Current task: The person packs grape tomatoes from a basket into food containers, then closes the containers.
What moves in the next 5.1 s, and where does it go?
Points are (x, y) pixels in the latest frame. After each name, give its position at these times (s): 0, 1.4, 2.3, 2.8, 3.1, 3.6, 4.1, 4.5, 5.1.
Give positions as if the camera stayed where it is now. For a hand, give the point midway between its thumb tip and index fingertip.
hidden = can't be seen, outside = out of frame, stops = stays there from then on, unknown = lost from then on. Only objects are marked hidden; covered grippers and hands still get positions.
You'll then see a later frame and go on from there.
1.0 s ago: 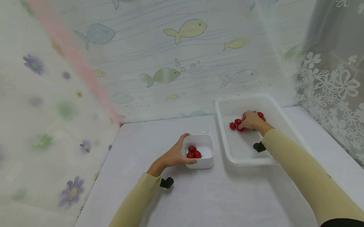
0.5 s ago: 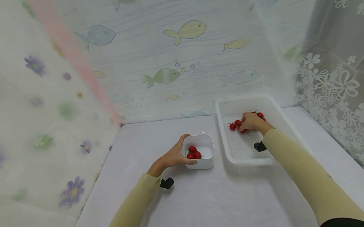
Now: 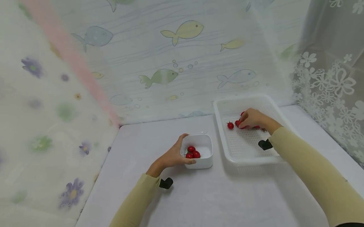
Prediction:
red grape tomato: (242, 126) (238, 128) (222, 138) (206, 144) (199, 146) (200, 147) stops
right hand: (237, 125) (235, 128) (221, 141) (205, 146) (198, 148) (193, 146) (194, 147) (199, 148) (214, 140)

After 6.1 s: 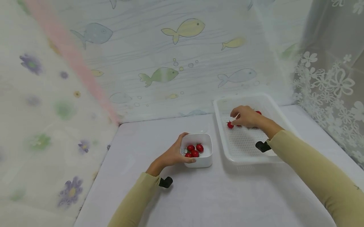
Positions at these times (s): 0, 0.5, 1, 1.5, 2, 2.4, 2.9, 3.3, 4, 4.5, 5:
red grape tomato: (230, 125) (230, 125) (231, 125) (232, 125) (232, 122) (231, 120) (231, 120) (232, 121) (231, 127) (223, 136) (210, 142)
right hand: (229, 120) (230, 121) (230, 122) (229, 124) (229, 121) (228, 119) (228, 120) (229, 122) (229, 128) (221, 137) (208, 143)

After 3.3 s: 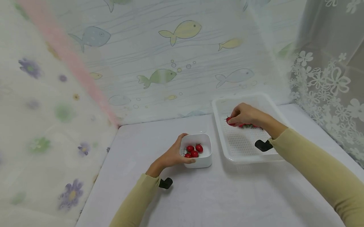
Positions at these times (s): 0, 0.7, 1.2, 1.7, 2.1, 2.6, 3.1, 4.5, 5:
red grape tomato: (230, 121) (229, 127) (221, 135) (208, 142) (198, 147) hidden hidden hidden hidden
right hand: (227, 121) (227, 128) (220, 137) (207, 143) (196, 149) (190, 155) (190, 155) (220, 135) (229, 124)

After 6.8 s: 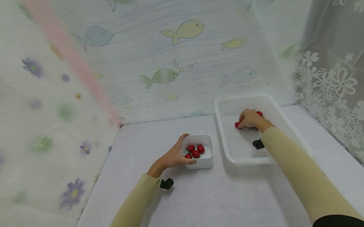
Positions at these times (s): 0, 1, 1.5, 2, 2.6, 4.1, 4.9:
red grape tomato: (238, 125) (239, 122) (241, 121) (243, 121) (245, 123) (215, 139) (196, 148)
right hand: (238, 124) (238, 123) (240, 121) (243, 121) (244, 124) (214, 141) (195, 149)

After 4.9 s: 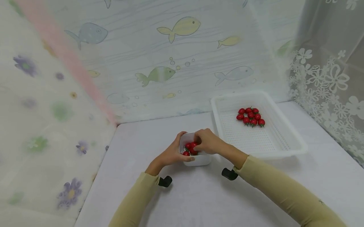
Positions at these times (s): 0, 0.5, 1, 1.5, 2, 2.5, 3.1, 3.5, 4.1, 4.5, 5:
red grape tomato: (194, 146) (187, 147) stops
right hand: (193, 147) (185, 148) (184, 147) (191, 143) (204, 139) (218, 132) (234, 123) (241, 117) (246, 117) (244, 118) (242, 121)

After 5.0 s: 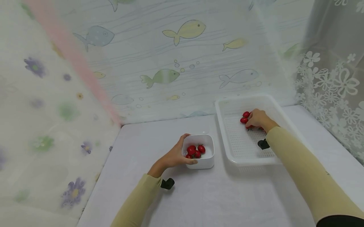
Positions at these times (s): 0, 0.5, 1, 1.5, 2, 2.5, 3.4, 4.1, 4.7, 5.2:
red grape tomato: (250, 125) (251, 123) (250, 121) (248, 121) (246, 124) (238, 129) (213, 142) (199, 153) stops
right hand: (246, 124) (247, 122) (247, 121) (245, 120) (242, 122) (235, 129) (211, 143) (196, 152) (194, 152) (201, 151)

